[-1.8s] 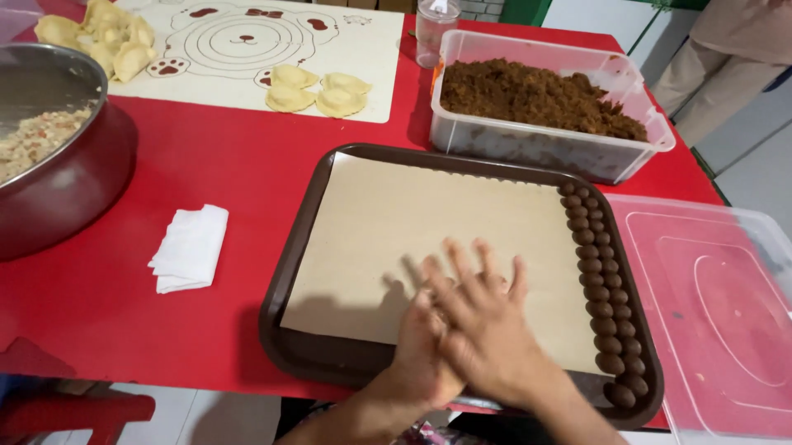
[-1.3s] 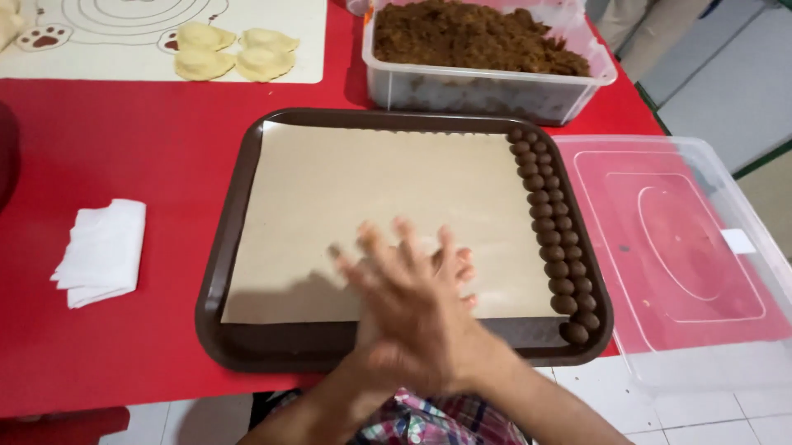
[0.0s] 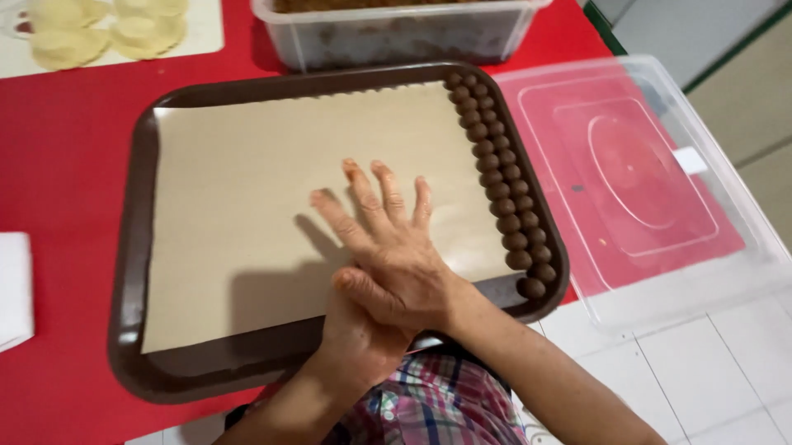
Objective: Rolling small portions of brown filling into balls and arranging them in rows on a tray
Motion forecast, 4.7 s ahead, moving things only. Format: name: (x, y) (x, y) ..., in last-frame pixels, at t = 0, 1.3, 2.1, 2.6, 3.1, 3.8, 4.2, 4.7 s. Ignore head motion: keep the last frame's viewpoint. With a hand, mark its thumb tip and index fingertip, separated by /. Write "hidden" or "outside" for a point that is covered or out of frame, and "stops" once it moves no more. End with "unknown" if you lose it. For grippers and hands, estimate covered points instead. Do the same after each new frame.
small brown filling ball: hidden (535, 261) (510, 276) hidden hidden hidden hidden hidden
left hand: (373, 248)/(394, 201) (480, 245)/(492, 240) (253, 175)/(295, 176) (245, 162)/(269, 164) (256, 160)/(276, 165) (254, 161)/(276, 167) (252, 168)/(273, 170) (249, 164)/(266, 166)
right hand: (343, 266)/(330, 187) (673, 258)/(655, 222) (536, 141)/(527, 108) outside (314, 0)/outside (329, 5)/(340, 2) (339, 5)/(339, 4) (350, 7)/(352, 8)

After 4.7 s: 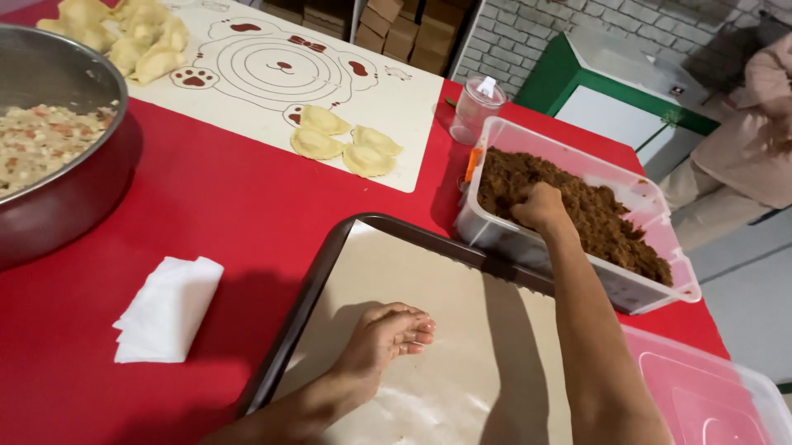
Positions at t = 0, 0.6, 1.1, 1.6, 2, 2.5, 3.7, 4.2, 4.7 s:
small portion of brown filling: hidden (547, 198) (487, 250) (407, 335) (406, 346) (383, 321) (386, 321) (396, 311) (407, 311)
left hand: (420, 317)/(428, 322) (411, 307)/(429, 322) (395, 267)/(424, 284) (377, 287)/(426, 294) (402, 299)/(435, 309) (393, 294)/(407, 298) (386, 297)/(403, 283) (390, 299)/(408, 287) (404, 313)/(409, 289)
right hand: (518, 212)/(518, 211) (558, 194)/(548, 183) (503, 245)/(491, 231) (418, 357)/(406, 348) (425, 385)/(410, 377) (437, 330)/(418, 307) (384, 340)/(382, 313) (402, 315)/(394, 306) (413, 310)/(406, 305)

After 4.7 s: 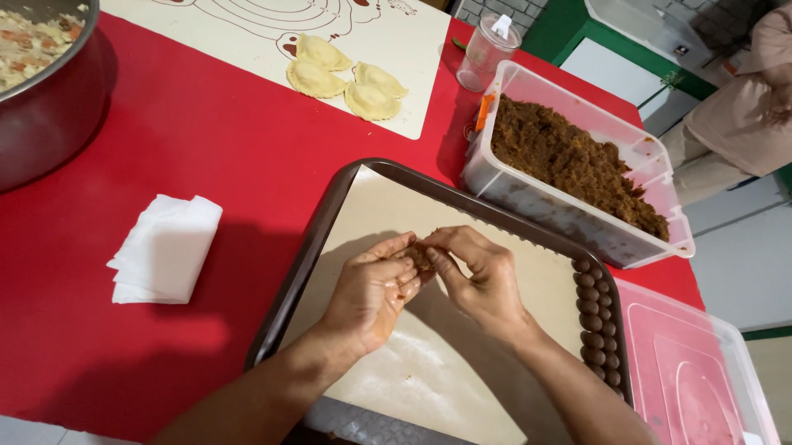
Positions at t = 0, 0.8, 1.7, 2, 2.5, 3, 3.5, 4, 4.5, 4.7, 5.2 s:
small portion of brown filling: (418, 257) (401, 283) (399, 275) (435, 303) (478, 295) (478, 305) (490, 276) (494, 265) hidden hidden hidden
left hand: (413, 260)/(417, 237) (417, 254)/(417, 254) (409, 265)/(420, 268) (435, 276)/(449, 289) (431, 239)/(489, 273) (407, 228)/(470, 244) (406, 225)/(479, 234) (393, 215)/(449, 223) (412, 268)/(443, 237) (384, 235)/(432, 212) (414, 240)/(446, 220)
right hand: (428, 256)/(420, 251) (441, 273)/(439, 246) unknown

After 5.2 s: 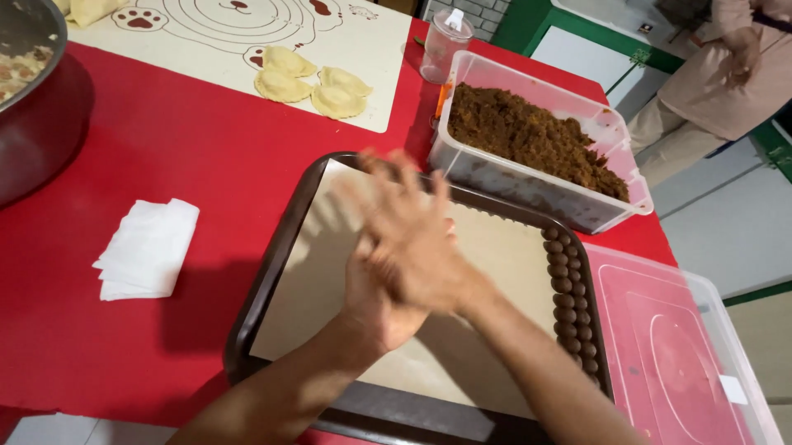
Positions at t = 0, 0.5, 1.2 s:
left hand: (377, 220)/(407, 200) (355, 211)/(413, 201) (358, 203)/(399, 182)
right hand: (376, 262)/(338, 191) (360, 282)/(328, 225) (358, 290)/(322, 210)

